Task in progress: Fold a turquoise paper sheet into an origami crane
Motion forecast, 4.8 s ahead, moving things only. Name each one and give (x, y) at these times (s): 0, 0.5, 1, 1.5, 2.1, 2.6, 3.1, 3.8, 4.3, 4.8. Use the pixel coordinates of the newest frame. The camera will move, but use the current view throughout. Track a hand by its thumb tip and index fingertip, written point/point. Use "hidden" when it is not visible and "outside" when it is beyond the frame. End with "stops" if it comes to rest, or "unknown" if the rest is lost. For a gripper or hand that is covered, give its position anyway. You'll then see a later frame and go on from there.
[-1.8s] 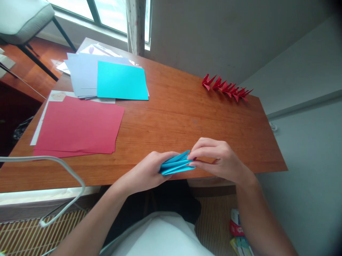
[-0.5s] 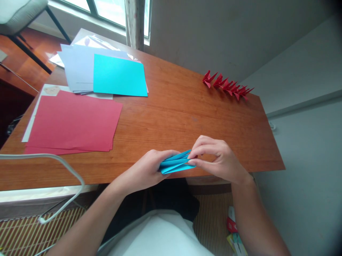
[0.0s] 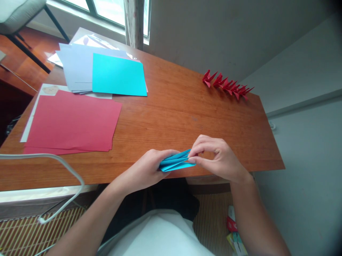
folded turquoise origami paper: (176, 162) (175, 159) (172, 155) (173, 156) (172, 153) (169, 151) (174, 153) (179, 163) (185, 165) (190, 163)
left hand: (171, 171)/(182, 165) (171, 172)/(183, 158) (173, 171)/(183, 155) (172, 167)/(180, 160) (171, 167)/(179, 163) (174, 164)/(178, 163) (178, 161)/(175, 164) (176, 160)/(180, 169) (185, 167)/(184, 174) (187, 164)/(188, 177)
right hand: (189, 160)/(190, 162) (189, 159)/(187, 154) (190, 153)/(188, 153) (190, 155)/(186, 154) (191, 155)/(189, 155) (185, 150)/(187, 145) (179, 149)/(181, 157) (187, 152)/(181, 156) (188, 154)/(184, 158) (198, 141)/(194, 158)

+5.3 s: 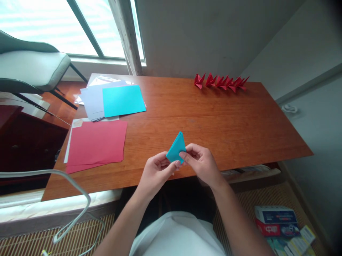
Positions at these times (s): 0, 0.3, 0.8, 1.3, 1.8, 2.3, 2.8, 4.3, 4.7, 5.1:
folded turquoise origami paper: (177, 149) (177, 150) (178, 153) (174, 156) (178, 151) (183, 160) (178, 155) stops
left hand: (182, 160)/(179, 163) (183, 164)/(180, 164) (179, 165)/(179, 167) (181, 165)/(180, 167) (181, 161)/(180, 165) (184, 168)/(181, 169) (181, 162)/(176, 168) (182, 164)/(180, 166) (176, 162)/(178, 169) (174, 162)/(181, 171)
right hand: (180, 154)/(181, 160) (176, 159)/(178, 163) (178, 162)/(177, 162) (178, 161)/(176, 161) (175, 160)/(169, 155) (192, 142)/(174, 146) (177, 155)/(178, 158) (179, 158)/(179, 163) (176, 162)/(177, 164) (178, 161)/(182, 166)

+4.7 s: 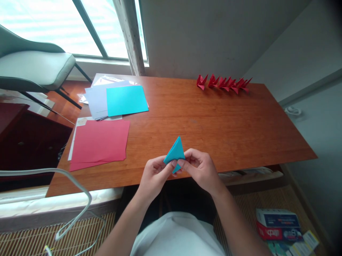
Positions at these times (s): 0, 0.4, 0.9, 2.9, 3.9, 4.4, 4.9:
folded turquoise origami paper: (176, 153) (178, 154) (181, 160) (171, 147) (175, 142) stops
left hand: (178, 161)/(180, 168) (176, 161)/(183, 171) (187, 170)/(187, 174) (173, 154)/(177, 162) (177, 149)/(183, 152) (174, 151)/(180, 151) (176, 157)/(181, 149)
right hand: (178, 162)/(178, 164) (180, 161)/(183, 165) (181, 154)/(183, 160) (201, 165)/(202, 169) (182, 145)/(178, 135) (178, 149)/(178, 142) (174, 152)/(173, 144)

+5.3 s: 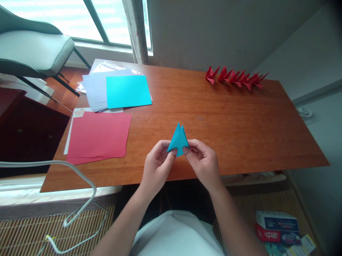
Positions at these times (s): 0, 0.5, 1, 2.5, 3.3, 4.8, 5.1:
folded turquoise origami paper: (178, 141) (180, 144) (183, 147) (185, 151) (186, 159) (183, 168) (182, 158)
left hand: (178, 150)/(178, 149) (182, 154)/(175, 148) (184, 155)/(182, 157) (179, 157)/(183, 157) (188, 151)/(189, 147) (187, 149)/(186, 151) (189, 166)/(186, 159)
right hand: (183, 149)/(180, 146) (184, 152)/(180, 150) (182, 152)/(181, 153) (193, 147)/(191, 144) (187, 152)/(189, 145) (184, 158)/(189, 154) (186, 149)/(188, 142)

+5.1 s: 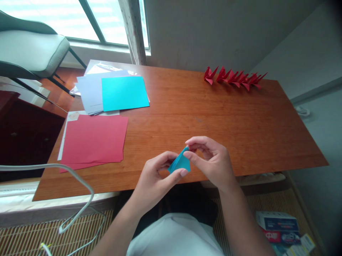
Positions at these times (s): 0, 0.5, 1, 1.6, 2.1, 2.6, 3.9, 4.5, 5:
folded turquoise origami paper: (181, 163) (179, 156) (182, 153) (176, 143) (175, 141) (184, 146) (170, 143) (182, 163) (183, 163)
left hand: (188, 171)/(185, 164) (180, 161)/(180, 168) (187, 166)/(186, 167) (182, 154)/(182, 156) (178, 154)/(182, 155) (176, 156)/(182, 151) (174, 149)/(178, 146) (186, 162)/(187, 169) (188, 166)/(189, 165)
right hand: (185, 154)/(187, 146) (181, 150)/(181, 145) (181, 141)/(188, 151) (186, 140)/(186, 140) (183, 148)/(180, 138) (191, 139)/(195, 135) (180, 169)/(175, 160) (175, 152)/(186, 159) (178, 151)/(187, 158)

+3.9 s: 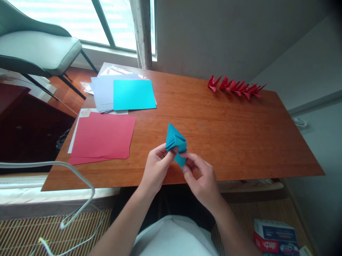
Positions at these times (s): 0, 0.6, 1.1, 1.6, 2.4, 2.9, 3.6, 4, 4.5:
folded turquoise origami paper: (176, 143) (187, 162) (188, 162) (188, 161) (190, 161) (189, 158) (190, 154) (195, 150) (186, 145)
left hand: (180, 148)/(183, 146) (191, 161)/(190, 168) (192, 164)/(193, 164) (188, 157)/(191, 165) (190, 158)/(190, 167) (197, 168)/(194, 168) (199, 172)/(192, 169) (186, 168)/(184, 144) (190, 157)/(193, 146)
right hand: (184, 168)/(179, 159) (181, 150)/(190, 158) (183, 150)/(191, 158) (183, 148)/(189, 155) (186, 146)/(191, 155) (186, 148)/(193, 157) (191, 143)/(195, 153) (196, 138)/(202, 152) (195, 147)/(189, 138)

